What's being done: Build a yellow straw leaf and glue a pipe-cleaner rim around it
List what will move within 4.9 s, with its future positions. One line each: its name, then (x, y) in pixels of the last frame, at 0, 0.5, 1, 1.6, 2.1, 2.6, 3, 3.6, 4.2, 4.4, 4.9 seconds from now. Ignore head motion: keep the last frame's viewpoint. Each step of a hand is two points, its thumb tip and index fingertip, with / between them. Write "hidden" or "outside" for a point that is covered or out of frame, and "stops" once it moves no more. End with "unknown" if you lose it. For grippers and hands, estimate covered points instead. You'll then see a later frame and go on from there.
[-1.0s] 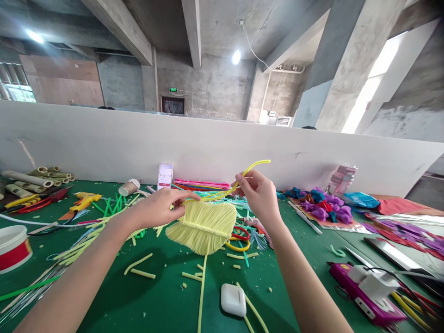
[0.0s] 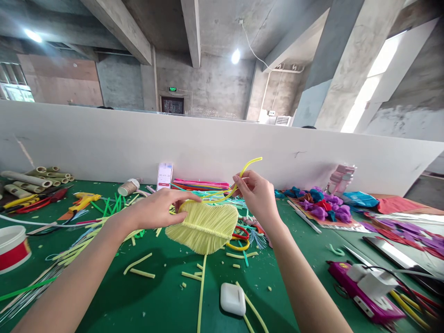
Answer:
yellow pipe cleaner rim: (234, 185) (234, 186) (234, 187) (232, 188) (231, 188) (229, 189) (228, 189) stops
left hand: (185, 212)/(199, 200) (188, 210)/(201, 201) (187, 209)/(200, 201) (187, 210)/(202, 201) (186, 211)/(207, 201) (185, 212)/(206, 203) (192, 213)/(205, 205) (198, 214)/(208, 201) (197, 216)/(207, 208) (197, 216)/(208, 201) (197, 216)/(208, 206)
right hand: (235, 176)/(235, 182) (234, 177)/(234, 182) (234, 177)/(234, 183) (231, 178)/(232, 184) (231, 177)/(230, 182) (229, 178)/(229, 183) (228, 179)/(229, 183) (226, 179)/(226, 184) stops

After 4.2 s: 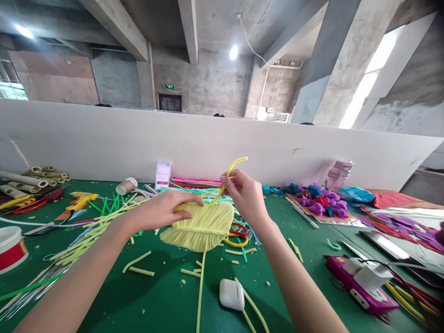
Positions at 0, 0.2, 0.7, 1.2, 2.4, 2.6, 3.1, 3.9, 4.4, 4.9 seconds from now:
right hand: (222, 177)/(223, 181) (223, 176)/(223, 181) (222, 177)/(222, 181) (222, 178)/(223, 182) (223, 180)/(223, 183) (222, 181)/(222, 184) (220, 182)/(220, 186) (218, 183)/(221, 189) (232, 174)/(232, 178) (228, 178)/(228, 181)

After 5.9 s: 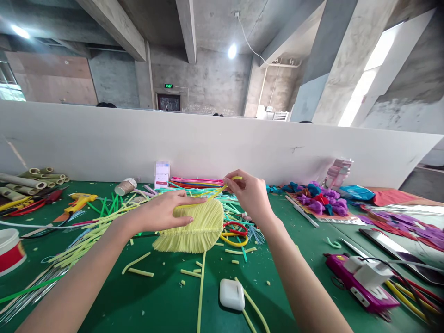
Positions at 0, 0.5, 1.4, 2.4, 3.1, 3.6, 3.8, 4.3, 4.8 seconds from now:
yellow pipe cleaner rim: (217, 191) (217, 191) (218, 191) (209, 202) (206, 205) stops
left hand: (194, 218)/(204, 199) (191, 210)/(204, 198) (191, 214)/(206, 200) (194, 214)/(204, 180) (195, 214)/(204, 181) (195, 214)/(204, 180) (195, 214)/(204, 180) (196, 213)/(204, 180) (196, 213)/(205, 191)
right hand: (225, 179)/(226, 183) (225, 180)/(226, 183) (224, 180)/(225, 183) (210, 205)/(198, 205) (204, 206)/(196, 209) (213, 205)/(197, 210) (210, 207)/(196, 210) (213, 205)/(200, 209) (215, 206)/(200, 210)

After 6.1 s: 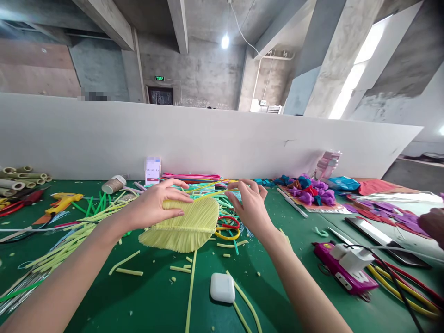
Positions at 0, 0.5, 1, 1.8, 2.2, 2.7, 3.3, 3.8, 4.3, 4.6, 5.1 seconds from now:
right hand: (228, 193)/(228, 190) (227, 195)/(227, 197) (226, 197)/(225, 199) (222, 200)/(222, 203) (222, 199)/(222, 202) (221, 201)/(221, 204) (223, 203)/(222, 204) (222, 205)/(220, 207) (223, 208)/(218, 207) stops

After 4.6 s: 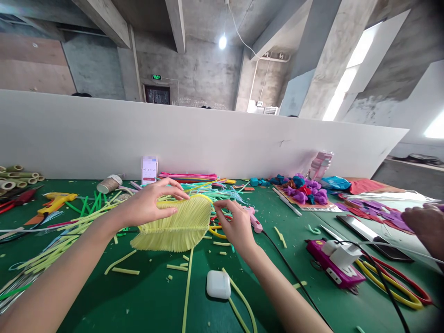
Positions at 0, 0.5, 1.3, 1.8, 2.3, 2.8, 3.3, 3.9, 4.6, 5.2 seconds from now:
yellow straw leaf: (173, 226) (173, 225) (171, 225) (169, 226) (165, 227) (164, 227) (160, 230) (150, 237) (153, 230) (148, 194)
yellow pipe cleaner rim: (200, 195) (199, 195) (197, 195) (194, 195) (189, 200) (187, 200) (184, 201) (176, 208) (174, 201) (133, 148)
left hand: (176, 208)/(188, 201) (176, 208)/(187, 200) (174, 207)/(183, 202) (175, 205)/(179, 202) (179, 206)/(170, 205) (178, 207)/(171, 202) (183, 211)/(194, 193) (187, 217)/(183, 213) (182, 207)/(177, 206) (142, 160)/(144, 155)
right hand: (219, 209)/(214, 208) (217, 209)/(213, 208) (219, 215)/(210, 208) (221, 218)/(207, 208) (210, 217)/(203, 211) (208, 219)/(202, 214) (205, 221)/(198, 212) (199, 226)/(188, 218) (206, 215)/(204, 198) (231, 163)/(230, 161)

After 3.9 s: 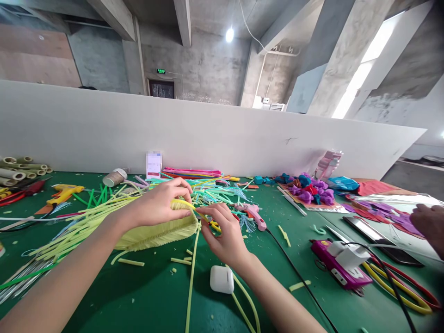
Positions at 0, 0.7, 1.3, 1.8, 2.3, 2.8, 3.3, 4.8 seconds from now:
yellow straw leaf: (157, 230) (161, 224) (157, 188) (161, 186) (162, 186) (164, 188) stops
yellow pipe cleaner rim: (183, 203) (181, 195) (142, 141) (141, 142) (151, 142) (154, 144) (156, 145) (150, 141)
pink hot glue gun: (254, 215) (254, 215) (254, 215) (251, 212) (246, 192) (227, 131) (218, 133) (233, 132)
left hand: (194, 212)/(189, 208) (189, 203)/(183, 201) (152, 153)/(153, 148) (151, 152)/(152, 148) (157, 156)/(158, 155) (161, 159)/(162, 159) stops
right hand: (205, 222)/(194, 213) (213, 211)/(211, 194) (240, 159)/(238, 158) (249, 213)/(255, 220) unknown

